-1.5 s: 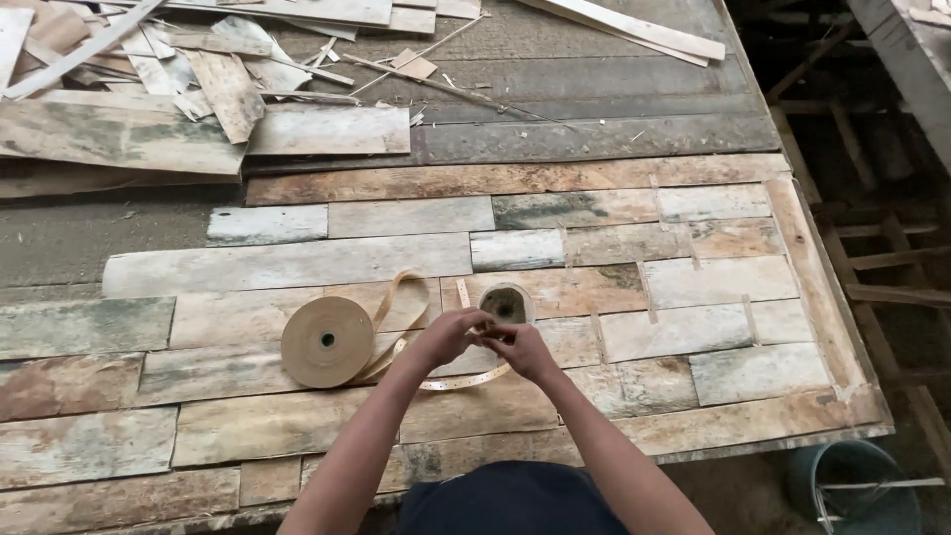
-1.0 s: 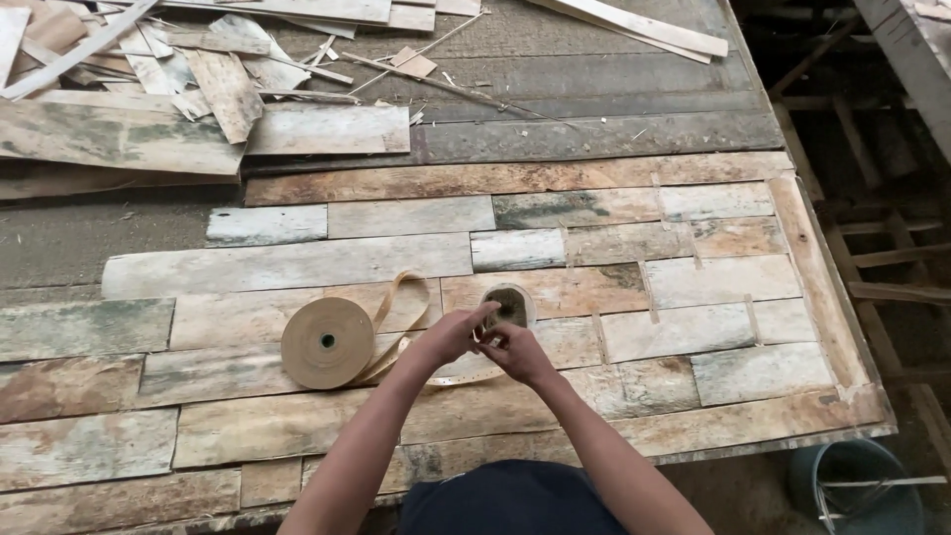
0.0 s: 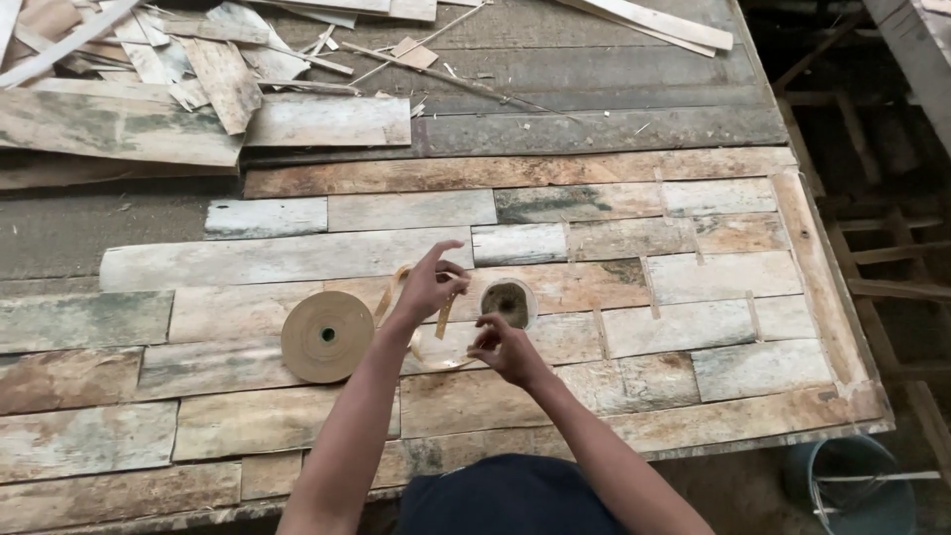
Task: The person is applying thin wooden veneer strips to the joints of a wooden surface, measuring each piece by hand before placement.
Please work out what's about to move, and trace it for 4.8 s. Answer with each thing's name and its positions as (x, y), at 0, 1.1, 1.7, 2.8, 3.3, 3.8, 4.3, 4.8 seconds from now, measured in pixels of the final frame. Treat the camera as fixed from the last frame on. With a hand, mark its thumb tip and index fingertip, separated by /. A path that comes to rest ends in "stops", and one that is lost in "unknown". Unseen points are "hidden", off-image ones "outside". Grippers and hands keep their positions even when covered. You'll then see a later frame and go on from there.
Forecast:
roll of brown veneer tape: (327, 337) (327, 337) (327, 337) (280, 340) (258, 345) stops
long strip of veneer tape: (446, 366) (497, 286) (543, 281) (523, 258) (484, 264) (475, 273) (445, 283) (451, 302)
left hand: (467, 285)/(464, 245) (449, 268)/(434, 251) (440, 367)/(439, 346) (346, 334)/(341, 325) (300, 320)/(301, 313) (277, 316)/(222, 290) (422, 320)/(432, 294) (456, 348)/(471, 307)
right hand: (471, 356)/(476, 328) (515, 310)/(514, 305) (531, 296)/(540, 292) (524, 297)/(525, 291) (492, 299)/(491, 293) (483, 293)/(485, 287) (472, 302)/(484, 291) (473, 309)/(481, 304)

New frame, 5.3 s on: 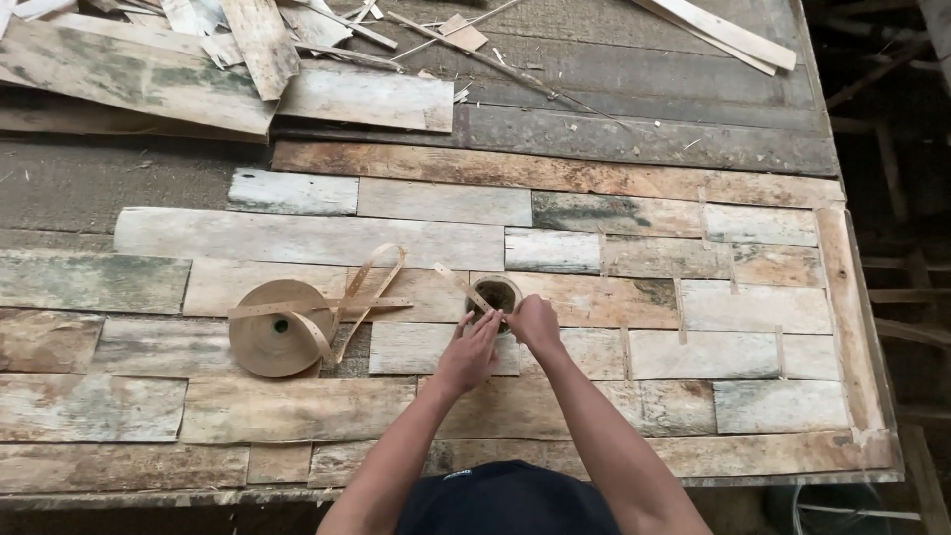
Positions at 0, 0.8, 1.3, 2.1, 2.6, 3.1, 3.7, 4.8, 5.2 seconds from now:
plastic cup with wet sponge: (493, 297) (493, 297) (493, 297) (493, 297) (493, 297) (497, 303) (399, 256) stops
long strip of veneer tape: (465, 290) (463, 282) (469, 282) (490, 296) (519, 326) (601, 327) (601, 311) (584, 397) (584, 401)
left hand: (492, 355)/(501, 315) (496, 346)/(501, 313) (494, 339)/(500, 311) (488, 337)/(500, 313) (488, 336)/(502, 314) (488, 334)/(505, 313) (430, 286)/(435, 256) (580, 347)/(578, 339) (575, 349)/(572, 345)
right hand: (498, 315)/(509, 330) (500, 314)/(509, 332) (499, 314)/(509, 333) (513, 325)/(515, 338) (541, 340)/(539, 344) (605, 329)/(603, 332) (602, 307)/(597, 312) (595, 450)/(591, 452) (591, 453)/(589, 456)

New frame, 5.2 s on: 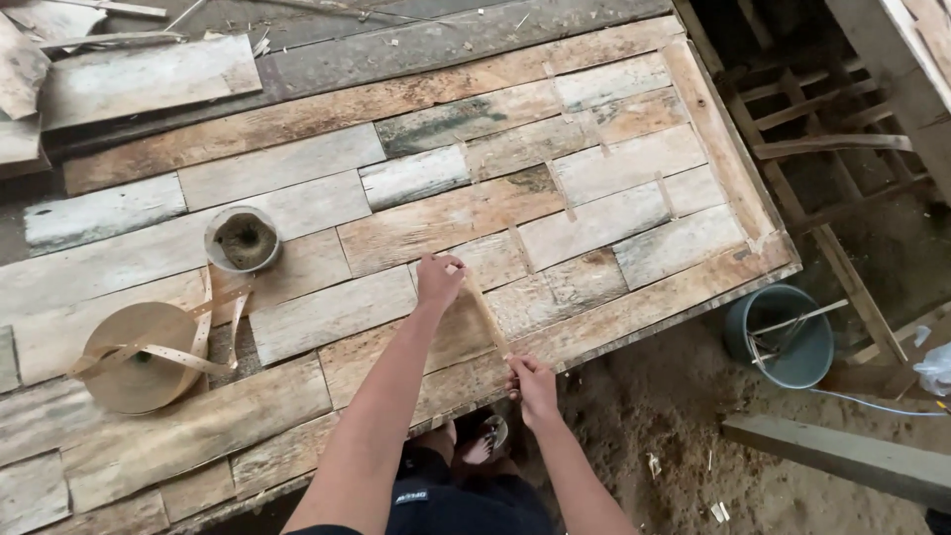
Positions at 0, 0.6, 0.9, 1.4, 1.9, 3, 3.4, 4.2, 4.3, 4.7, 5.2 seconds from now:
left hand: (464, 269)/(462, 267) (469, 273)/(465, 273) (470, 276)/(467, 275) (475, 281)/(472, 285) (455, 322)/(476, 301) (481, 330)/(487, 301) (480, 331)/(481, 300) (474, 333)/(481, 297) (478, 334)/(480, 298) (480, 335)/(481, 303) (486, 382)/(497, 352)
right hand: (506, 360)/(506, 364) (505, 364)/(504, 367) (503, 364)/(502, 368) (506, 365)/(505, 368) (507, 366)/(503, 368) (506, 364)/(511, 371) (517, 341)/(514, 342) (497, 336)/(479, 312) (505, 345)/(480, 320) (516, 380)/(492, 350) (524, 391)/(497, 361)

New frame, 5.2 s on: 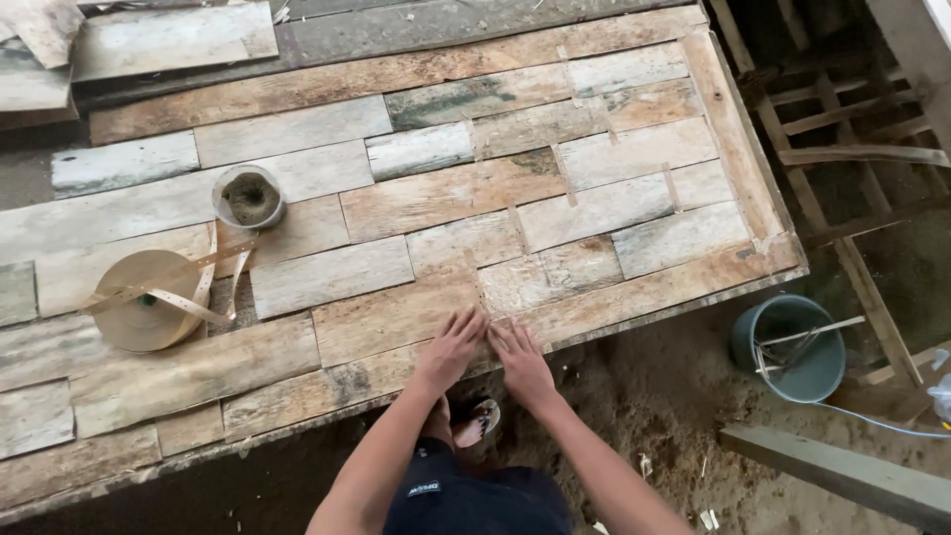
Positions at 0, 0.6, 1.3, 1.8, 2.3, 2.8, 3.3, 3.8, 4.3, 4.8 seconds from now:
left hand: (473, 352)/(486, 324) (474, 361)/(488, 331) (315, 318)/(305, 305) (200, 262)/(193, 250) (249, 269)/(253, 261) (270, 281)/(282, 258) (273, 290)/(288, 249) (279, 287)/(277, 237) (295, 286)/(307, 244) (294, 290)/(306, 246)
right hand: (509, 363)/(485, 332) (490, 351)/(473, 316) (482, 323)/(482, 316) (392, 297)/(411, 294) (313, 267)/(311, 261) (278, 280)/(291, 268) (303, 260)/(302, 252) (306, 280)/(310, 271) (297, 283)/(303, 272) (307, 286)/(310, 274)

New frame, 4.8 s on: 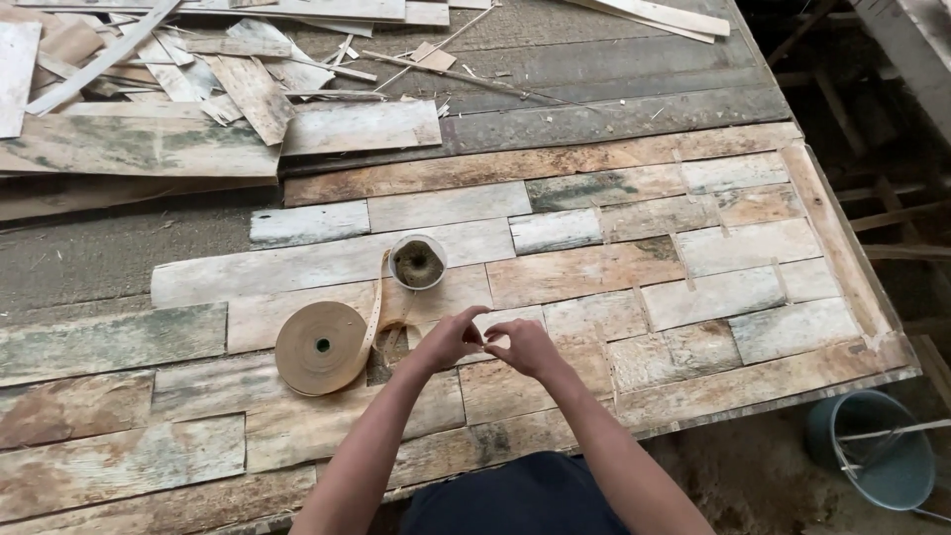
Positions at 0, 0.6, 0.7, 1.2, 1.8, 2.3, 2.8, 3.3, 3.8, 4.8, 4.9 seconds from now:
short strip of veneer tape: hidden hidden hidden (504, 332) (528, 325) (509, 322) (507, 297) (411, 255) (405, 255) (425, 263) (427, 264)
left hand: (480, 353)/(493, 314) (477, 349)/(488, 308) (476, 346)/(485, 307) (481, 343)/(481, 312) (455, 352)/(466, 325) (467, 359)/(473, 326) (457, 314)/(451, 320) (426, 298)/(425, 274) (434, 295)/(428, 253) (427, 292)/(417, 250) (427, 291)/(417, 250)
right hand: (487, 350)/(486, 339) (482, 348)/(482, 345) (482, 345)/(482, 344) (493, 307)/(503, 294) (547, 310)/(553, 309) (526, 312)/(536, 303) (494, 297)/(499, 292) (430, 265)/(440, 257) (417, 261)/(438, 260) (436, 269)/(461, 265) (436, 269)/(463, 266)

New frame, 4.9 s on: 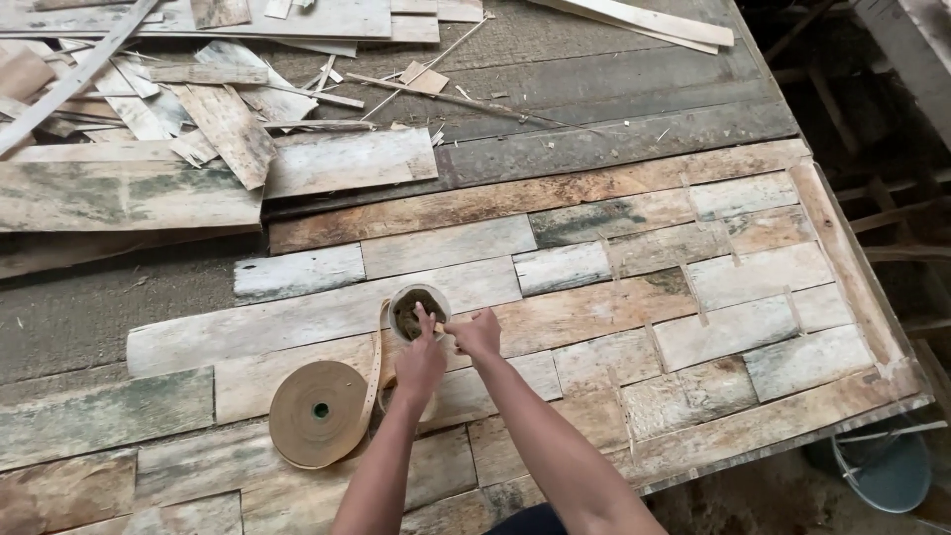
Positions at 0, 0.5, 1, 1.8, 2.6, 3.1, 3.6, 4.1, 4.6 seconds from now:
short strip of veneer tape: (432, 321) (512, 301) (563, 235) (532, 221) stops
left hand: (433, 350)/(421, 306) (451, 355)/(436, 309) (485, 299)/(490, 270) (505, 241)/(520, 214) (510, 233)/(528, 209) (509, 231)/(528, 208) (512, 235)/(530, 208) stops
right hand: (442, 328)/(471, 320) (526, 321)/(542, 322) (567, 235)/(581, 243) (540, 240)/(551, 243) (537, 244)/(550, 246) (540, 253)/(552, 253) (550, 242)/(531, 216) (560, 261)/(537, 235) (563, 260)/(543, 235)

